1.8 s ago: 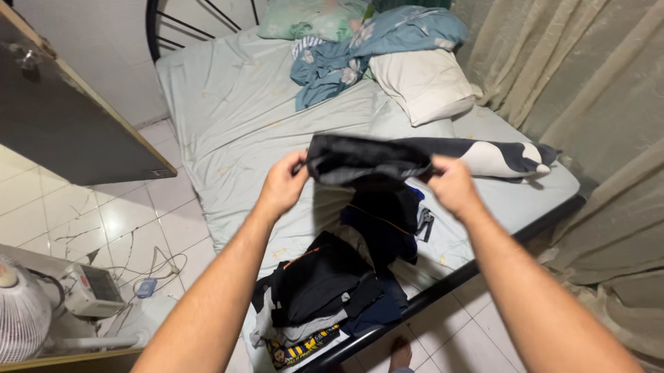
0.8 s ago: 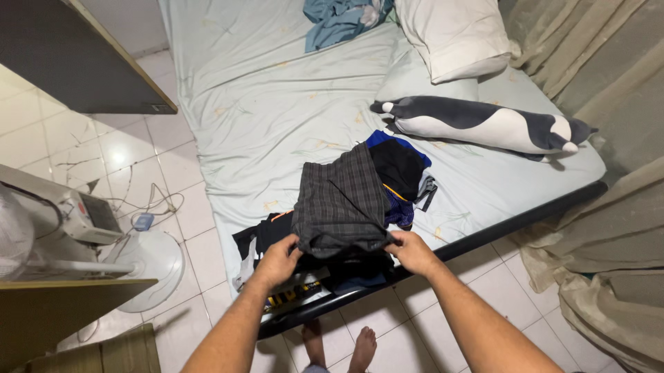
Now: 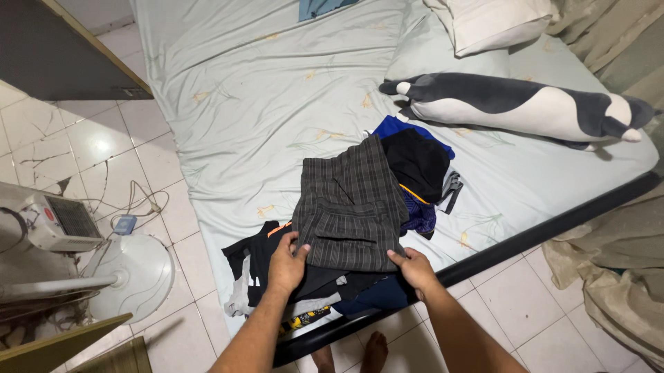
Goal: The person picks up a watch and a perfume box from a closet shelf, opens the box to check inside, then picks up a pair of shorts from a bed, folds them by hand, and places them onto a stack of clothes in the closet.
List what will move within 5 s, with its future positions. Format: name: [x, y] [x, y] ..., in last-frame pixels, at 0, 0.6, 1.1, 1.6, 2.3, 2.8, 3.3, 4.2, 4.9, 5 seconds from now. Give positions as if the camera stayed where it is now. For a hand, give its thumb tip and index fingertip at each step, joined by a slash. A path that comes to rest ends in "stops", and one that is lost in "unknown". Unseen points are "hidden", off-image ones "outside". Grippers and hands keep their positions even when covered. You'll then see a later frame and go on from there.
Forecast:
gray plaid shorts: [350, 207] [340, 147] [340, 228] [343, 233] [339, 239] [347, 241] [352, 228] [352, 218] stops
left hand: [308, 245]/[297, 232] [266, 146]/[256, 127] [294, 275]/[284, 261] [288, 233]/[277, 233] [280, 230]/[279, 233] [300, 188]/[294, 197] [292, 181]/[288, 178] [339, 223]/[335, 199] [341, 234]/[333, 212] [337, 236]/[330, 213]
right hand: [389, 250]/[391, 252] [414, 151]/[420, 142] [383, 263]/[392, 252] [396, 230]/[403, 227] [397, 219]/[402, 226] [389, 175]/[398, 173] [397, 154]/[398, 157] [365, 220]/[370, 196] [360, 225]/[364, 203] [367, 229]/[372, 209]

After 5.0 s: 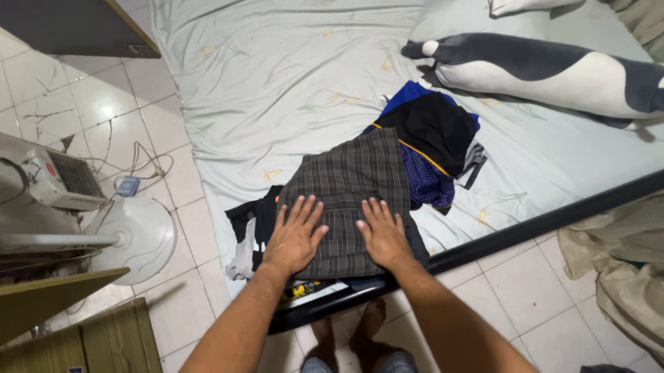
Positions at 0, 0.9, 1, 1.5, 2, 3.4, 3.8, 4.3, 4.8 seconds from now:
gray plaid shorts: [345, 206] [343, 206] [343, 207] [351, 208] [349, 209] [348, 222] [349, 218] [355, 212] [358, 210]
left hand: [326, 228]/[320, 202] [291, 279]/[306, 233] [287, 276]/[306, 235] [292, 254]/[308, 229] [305, 250]/[302, 233] [297, 246]/[288, 268] [300, 238]/[287, 244] [348, 201]/[335, 176] [321, 206]/[311, 185]
right hand: [360, 223]/[367, 201] [389, 269]/[374, 232] [394, 265]/[375, 231] [422, 253]/[399, 226] [400, 245]/[402, 230] [394, 229]/[395, 226] [410, 234]/[416, 230] [361, 194]/[371, 172] [417, 222]/[428, 208]

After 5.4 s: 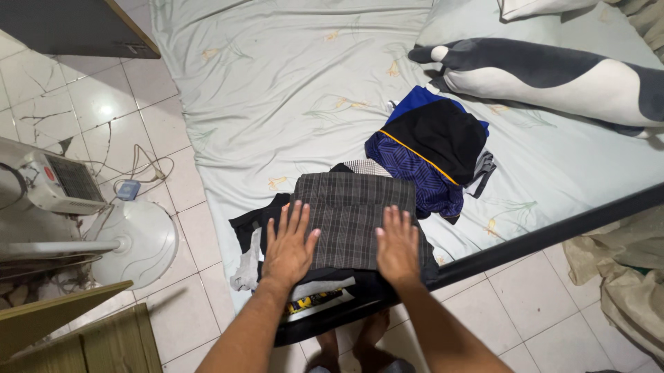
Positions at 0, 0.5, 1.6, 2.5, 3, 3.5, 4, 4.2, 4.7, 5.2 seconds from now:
gray plaid shorts: [352, 221] [345, 218] [336, 224] [375, 132] [339, 229] [339, 227] [341, 217] [337, 220] [334, 224] [338, 228]
left hand: [317, 230]/[305, 204] [312, 236]/[304, 205] [289, 261]/[299, 235] [291, 203]/[312, 199] [287, 247]/[272, 231] [318, 243]/[315, 213] [319, 227]/[298, 195] [305, 234]/[264, 210] [290, 251]/[275, 263] [297, 255]/[292, 258]
right hand: [379, 230]/[389, 208] [411, 244]/[428, 227] [314, 275]/[322, 227] [414, 156]/[399, 145] [389, 265]/[383, 265] [336, 235]/[343, 206] [373, 221]/[381, 200] [383, 225]/[396, 208] [379, 248]/[396, 231] [360, 253]/[375, 232]

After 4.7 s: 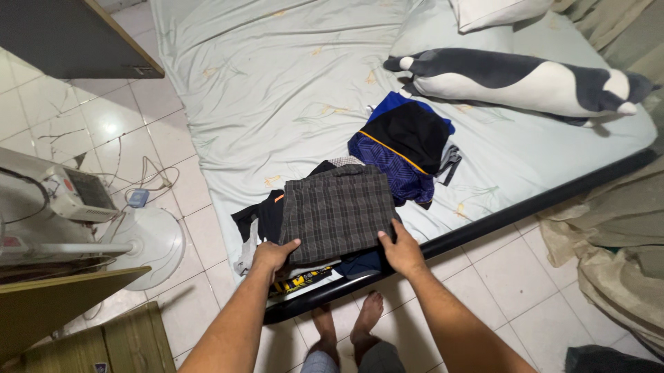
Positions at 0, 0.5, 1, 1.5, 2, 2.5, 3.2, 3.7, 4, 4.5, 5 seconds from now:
gray plaid shorts: [338, 214] [342, 217] [354, 207] [379, 161] [409, 138] [469, 146] [371, 187] [368, 185] [382, 190] [368, 199] [370, 195]
left hand: [298, 240]/[284, 253] [306, 243]/[300, 247] [330, 220]/[329, 207] [362, 172]/[376, 155] [322, 199]/[330, 189] [393, 97]/[385, 78] [356, 170]/[371, 117] [274, 174]/[330, 138] [272, 153]/[307, 151] [288, 172]/[289, 147] [283, 164]/[310, 169]
right hand: [380, 233]/[395, 219] [363, 235]/[376, 218] [360, 232]/[368, 219] [388, 194]/[374, 187] [428, 126]/[405, 106] [445, 133]/[430, 97] [395, 146]/[427, 97] [467, 161]/[450, 127] [477, 163]/[459, 120] [441, 163]/[443, 130] [450, 151]/[451, 119]

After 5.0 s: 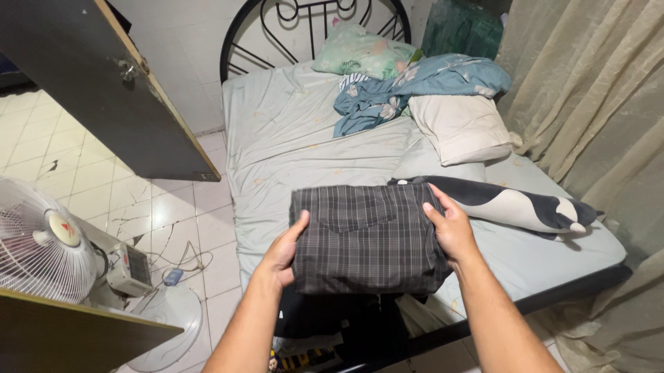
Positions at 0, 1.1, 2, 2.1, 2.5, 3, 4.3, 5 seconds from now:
gray plaid shorts: [368, 238] [352, 242] [395, 202] [395, 202] [393, 173] [364, 208] [373, 199] [392, 183]
left hand: [306, 212]/[325, 220] [293, 217]/[303, 212] [345, 208]/[344, 195] [340, 204]/[338, 192] [332, 184]/[357, 169] [337, 203]/[360, 194] [358, 202]/[375, 199] [372, 205]/[352, 174]
right hand: [423, 205]/[423, 185] [397, 224]/[388, 222] [446, 194]/[437, 182] [445, 193]/[439, 181] [411, 201]/[410, 179] [401, 247]/[391, 202] [371, 227]/[360, 204] [412, 154]/[408, 136]

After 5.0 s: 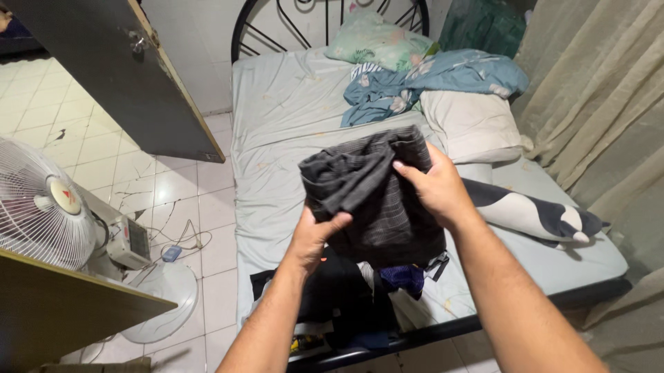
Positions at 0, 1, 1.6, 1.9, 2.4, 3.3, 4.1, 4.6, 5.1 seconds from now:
gray plaid shorts: [373, 195] [368, 198] [351, 195] [307, 215] [306, 205] [262, 264] [168, 355] outside outside
left hand: [350, 218]/[334, 182] [281, 181]/[311, 173] [266, 201]/[294, 184] [259, 214]/[285, 193] [294, 208]/[322, 195] [239, 260]/[180, 205] [134, 319]/[154, 304] outside outside
right hand: [396, 167]/[393, 147] [475, 201]/[429, 190] [442, 194]/[407, 189] [386, 194]/[388, 172] [309, 214]/[315, 178] [278, 233]/[262, 218] [189, 310]/[177, 294] [186, 245]/[144, 286] [72, 368]/[74, 352]

